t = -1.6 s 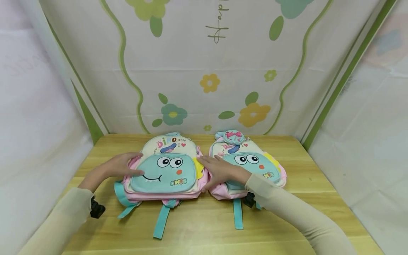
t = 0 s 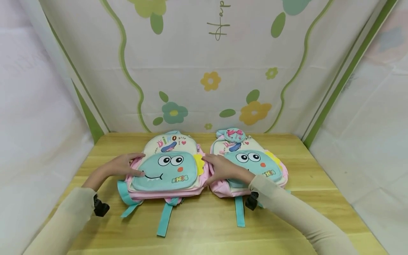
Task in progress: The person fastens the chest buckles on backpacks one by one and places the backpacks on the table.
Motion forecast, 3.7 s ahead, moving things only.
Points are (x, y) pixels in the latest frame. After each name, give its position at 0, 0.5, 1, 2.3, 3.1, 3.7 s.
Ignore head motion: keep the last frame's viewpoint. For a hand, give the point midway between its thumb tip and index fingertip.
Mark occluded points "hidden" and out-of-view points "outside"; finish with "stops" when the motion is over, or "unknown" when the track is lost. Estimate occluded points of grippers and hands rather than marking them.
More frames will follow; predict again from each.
right hand: (202, 172) (201, 169) (200, 162) (200, 157) (199, 150) (201, 144)

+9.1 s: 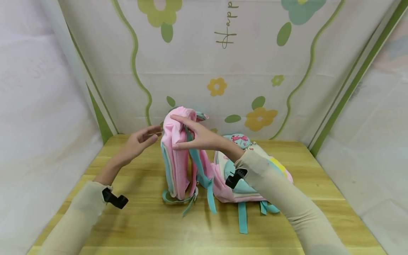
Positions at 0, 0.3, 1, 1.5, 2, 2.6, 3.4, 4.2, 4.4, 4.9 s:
pink and teal dinosaur backpack: (180, 152) (179, 152) (173, 151) (168, 151) (166, 151) (163, 150) (156, 149) (147, 150) (145, 151) (142, 156)
left hand: (158, 132) (160, 123) (158, 131) (150, 135) (147, 136) (141, 136) (130, 135) (117, 138) (115, 139) (112, 149)
right hand: (172, 131) (169, 132) (167, 137) (163, 146) (165, 154) (173, 155) (179, 164) (180, 174) (179, 175) unknown

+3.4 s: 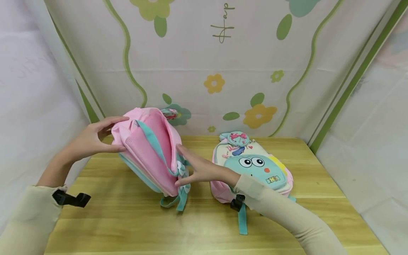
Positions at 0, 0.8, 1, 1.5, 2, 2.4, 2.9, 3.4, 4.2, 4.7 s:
pink and teal dinosaur backpack: (150, 149) (141, 151) (139, 151) (137, 157) (142, 160) (147, 162) (151, 164) (156, 164) (163, 163) (163, 163)
left hand: (123, 135) (109, 138) (107, 140) (104, 150) (107, 158) (111, 163) (116, 167) (122, 169) (129, 170) (129, 171)
right hand: (175, 164) (176, 175) (176, 176) unknown

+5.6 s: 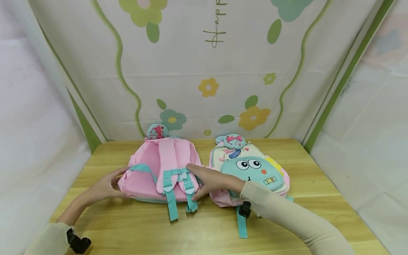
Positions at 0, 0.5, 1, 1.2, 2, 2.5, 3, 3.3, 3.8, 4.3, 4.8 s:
left hand: (127, 181) (127, 182) (127, 171) (137, 164) (175, 167) (180, 169) (177, 174) (176, 176) (175, 176) (172, 176) (171, 176)

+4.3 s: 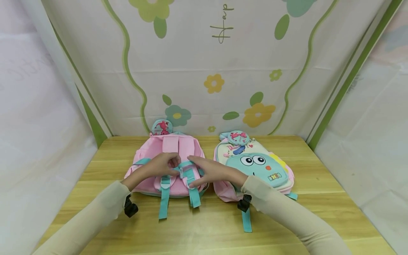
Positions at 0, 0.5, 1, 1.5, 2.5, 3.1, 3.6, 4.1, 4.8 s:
left hand: (178, 171) (176, 171) (176, 170) (169, 170) (172, 170) (173, 168) (170, 166) (169, 169) (167, 169)
right hand: (188, 172) (184, 172) (182, 172) (178, 173) (177, 176) (176, 178) (177, 177) (177, 175) (175, 172)

